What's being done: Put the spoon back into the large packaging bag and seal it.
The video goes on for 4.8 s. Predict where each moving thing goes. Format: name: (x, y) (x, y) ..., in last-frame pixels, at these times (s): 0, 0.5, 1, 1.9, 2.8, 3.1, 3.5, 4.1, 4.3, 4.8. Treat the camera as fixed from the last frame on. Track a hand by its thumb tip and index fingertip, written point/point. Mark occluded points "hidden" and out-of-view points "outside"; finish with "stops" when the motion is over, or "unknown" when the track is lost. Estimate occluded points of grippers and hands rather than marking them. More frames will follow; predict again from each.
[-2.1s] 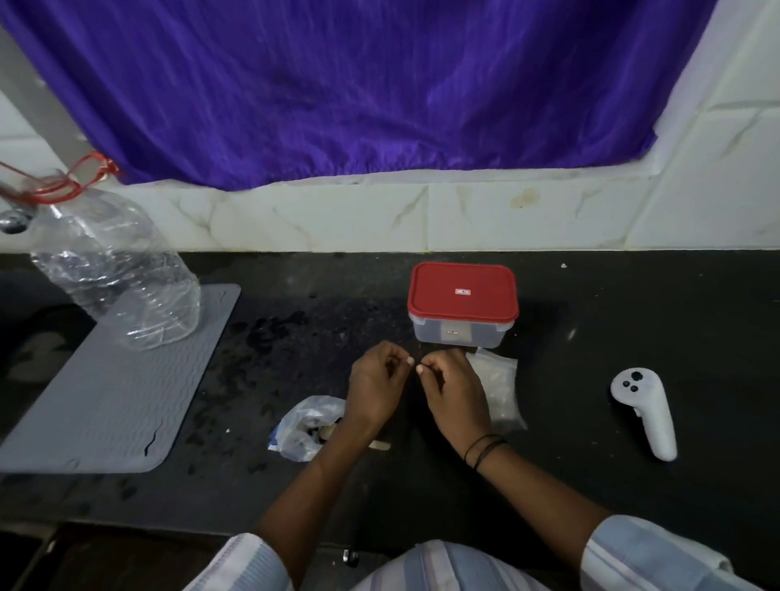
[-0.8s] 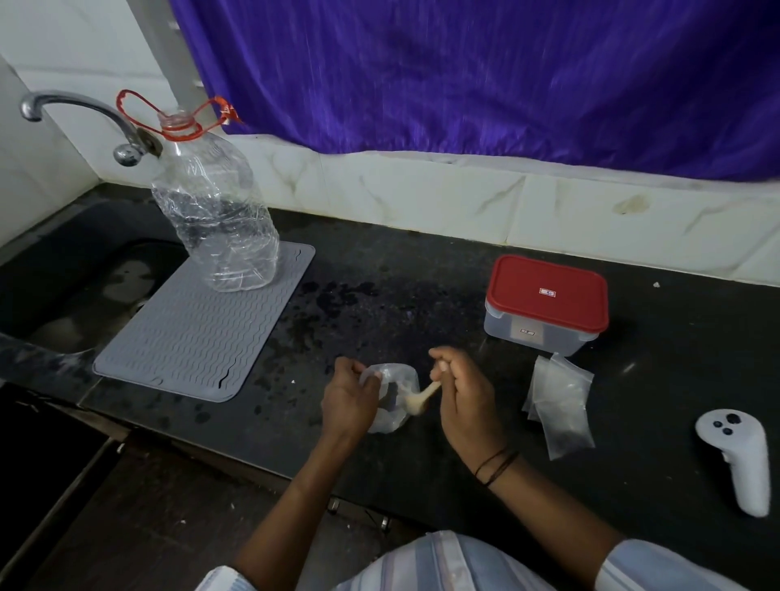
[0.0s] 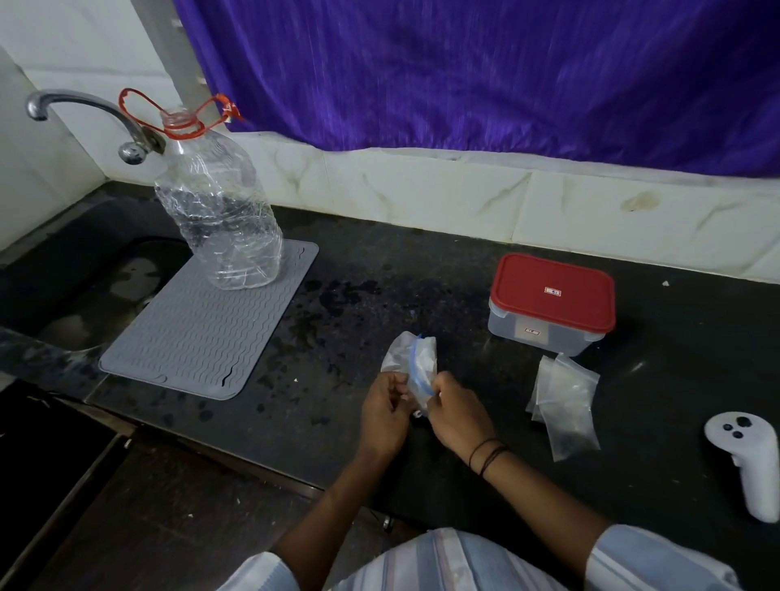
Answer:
large clear zip bag with blue seal: (411, 367) (426, 363) (426, 359) (414, 407) (415, 414) (411, 404) (407, 399) (399, 373) (397, 386) (408, 399)
small wooden spoon: (456, 436) (474, 461) (482, 454) (505, 461) (513, 437) (501, 445) (485, 456) (461, 472) (470, 470) (522, 444)
left hand: (407, 401)/(409, 384) (400, 390)/(396, 378) (403, 373)/(399, 377) (397, 361)/(401, 376) (382, 373)/(376, 385) (364, 371)/(354, 386) (362, 391)/(359, 404) (356, 364)/(358, 377) (358, 370)/(353, 380) (367, 381)/(358, 389)
right hand: (432, 393)/(434, 395) (453, 378)/(451, 385) (453, 374)/(448, 375) (454, 391)/(437, 402) (447, 381)/(452, 379) (461, 366)/(470, 367) (407, 450)/(428, 412) (439, 396)/(429, 385) (455, 392)/(450, 389) (431, 410)/(439, 387)

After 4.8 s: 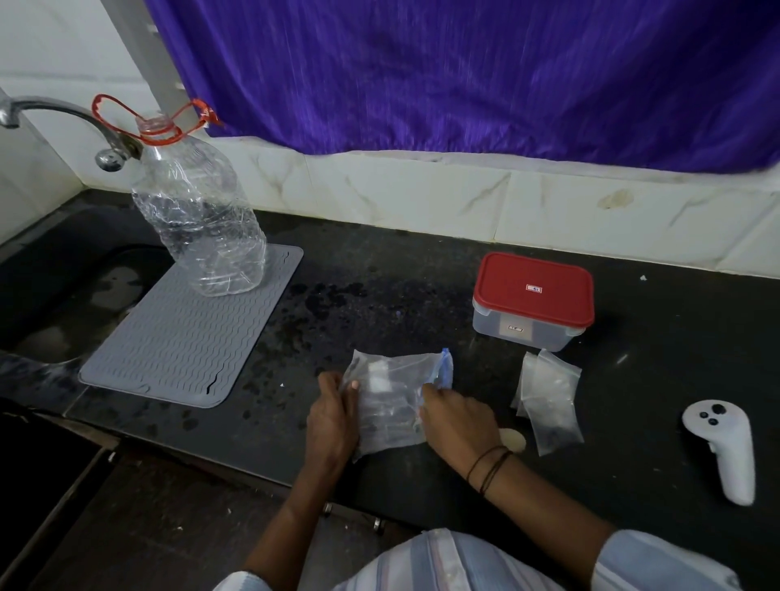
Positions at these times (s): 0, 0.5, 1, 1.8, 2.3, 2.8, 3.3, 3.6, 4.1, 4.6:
large clear zip bag with blue seal: (394, 400) (390, 403) (389, 406) (382, 414) (390, 412) (392, 400) (388, 389) (400, 371) (407, 374) (426, 397)
small wooden spoon: (508, 440) (504, 448) (528, 445) (516, 417) (510, 402) (519, 460) (510, 453) (504, 402) (503, 398) (501, 394)
left hand: (353, 383)/(344, 391) (348, 386)/(341, 394) (345, 381)/(328, 375) (343, 345)/(342, 356) (345, 356)/(343, 357) (397, 439)/(374, 391) (418, 463)/(405, 425) (396, 408)/(399, 384) (389, 331)/(395, 317) (398, 323)/(403, 331)
right hand: (417, 409)/(425, 387) (422, 422)/(409, 392) (454, 401)/(445, 373) (423, 372)/(430, 364) (449, 364)/(445, 343) (401, 455)/(418, 394) (428, 458)/(430, 450) (398, 414)/(401, 379) (398, 327)/(395, 317) (403, 323)/(393, 321)

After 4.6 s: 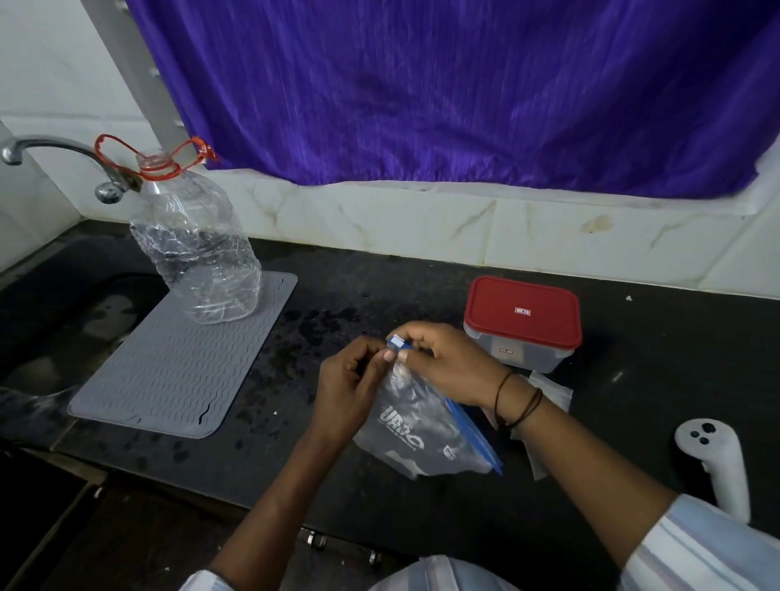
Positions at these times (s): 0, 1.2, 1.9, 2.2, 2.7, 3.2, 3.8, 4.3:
large clear zip bag with blue seal: (418, 423) (413, 414) (404, 443) (412, 442) (408, 428) (401, 399) (380, 379) (357, 368)
left hand: (389, 349)/(394, 357) (371, 358)/(361, 389) (373, 355)/(378, 365) (386, 348)/(392, 350) (375, 338)/(382, 345) (371, 328)/(377, 327) (341, 314)/(349, 315) (280, 305)/(288, 313)
right hand: (394, 350)/(384, 347) (421, 367)/(440, 374) (406, 374)/(422, 383) (387, 349)/(392, 347) (374, 333)/(383, 334) (377, 326)/(384, 326) (390, 332)/(409, 333) (429, 321)/(444, 328)

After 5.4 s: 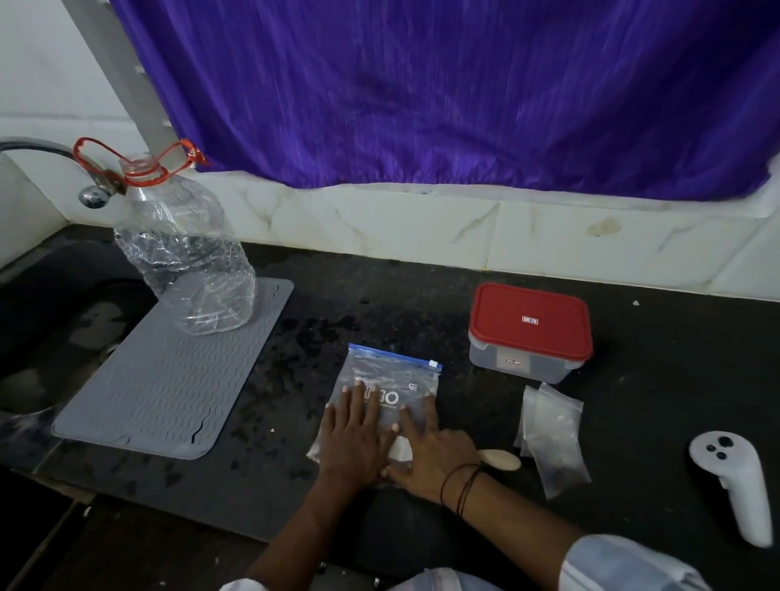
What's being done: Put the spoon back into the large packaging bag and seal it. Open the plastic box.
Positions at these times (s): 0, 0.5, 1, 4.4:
large clear zip bag with blue seal: (383, 402) (372, 421) (382, 421) (394, 417)
small wooden spoon: (495, 458) (458, 433) (422, 408) (406, 411)
left hand: (395, 422)/(372, 392) (405, 402)/(388, 363) (381, 394)/(377, 368) (406, 212)/(410, 217)
right hand: (383, 462)/(401, 402) (407, 364)/(401, 376) (446, 389)/(443, 392) (554, 344)/(563, 324)

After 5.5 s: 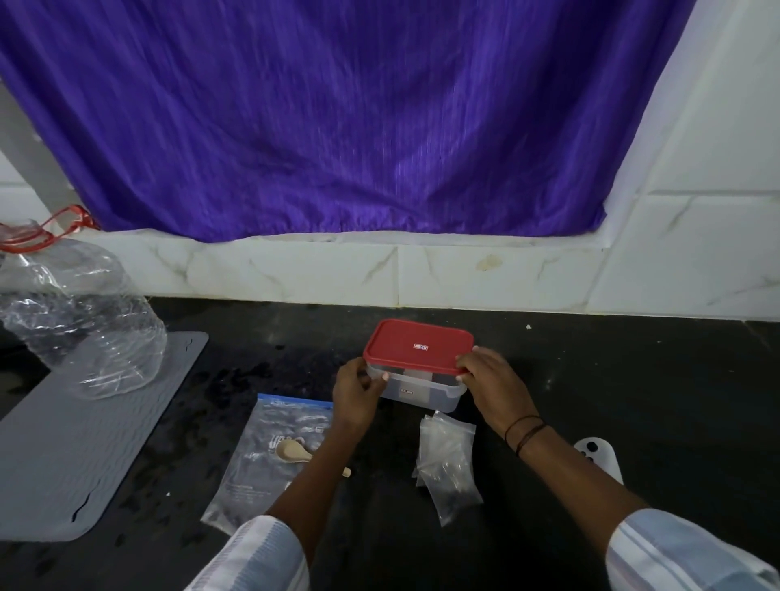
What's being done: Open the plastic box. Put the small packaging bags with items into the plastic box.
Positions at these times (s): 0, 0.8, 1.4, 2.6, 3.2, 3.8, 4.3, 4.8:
red plastic lid: (419, 346) (432, 319) (524, 358) (509, 364) stops
clear plastic box: (417, 384) (426, 366) stops
small clear packet: (450, 479) (450, 479) (450, 479) (459, 484) (481, 349) (431, 370) (434, 370) (439, 369)
small clear packet: hidden hidden hidden (449, 439) (409, 337) (415, 361) (408, 364) (402, 367)
left hand: (385, 376)/(372, 364) (390, 380)/(383, 376) (393, 380)/(384, 376) (440, 441)/(434, 441) (394, 340)/(388, 320) (406, 364)/(405, 347) (412, 374)/(405, 368) (410, 378)/(408, 386)
right hand: (465, 380)/(461, 373) (484, 336)/(482, 331) (555, 387)/(550, 387) (476, 487)/(481, 494) (500, 356)/(495, 329) (435, 355)/(440, 353) (430, 359)/(436, 356) (462, 379)/(463, 384)

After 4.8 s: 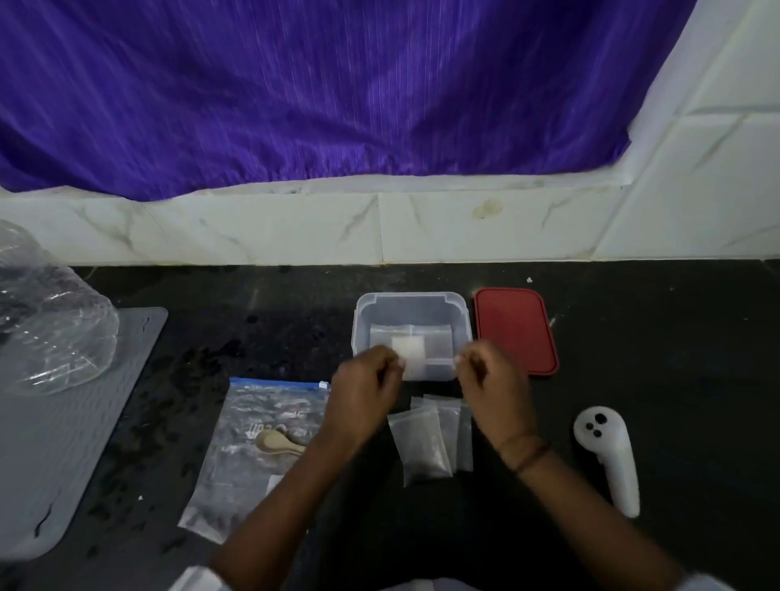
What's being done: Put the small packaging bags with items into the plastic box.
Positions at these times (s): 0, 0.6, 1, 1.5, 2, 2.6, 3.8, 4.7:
small clear packet: (419, 445) (420, 444) (382, 381) (398, 327) hidden hidden hidden hidden
small clear packet: (448, 426) (449, 430) (463, 364) (423, 330) hidden hidden hidden hidden
small clear packet: (466, 437) (466, 437) (466, 437) (466, 437) (466, 437) (466, 437) (425, 310) (384, 341)
left hand: (398, 361)/(397, 370) (401, 424)/(398, 432) (355, 362)/(345, 359) (379, 313)/(384, 304) (387, 319)/(382, 309) (409, 329)/(412, 336) (376, 338)/(378, 328) (369, 349)/(375, 334)
right hand: (460, 359)/(460, 366) (455, 432)/(456, 436) (487, 365)/(492, 370) (444, 321)/(430, 317) (422, 317)/(428, 315) (443, 331)/(441, 331) (446, 309)/(440, 294) (386, 346)/(394, 341)

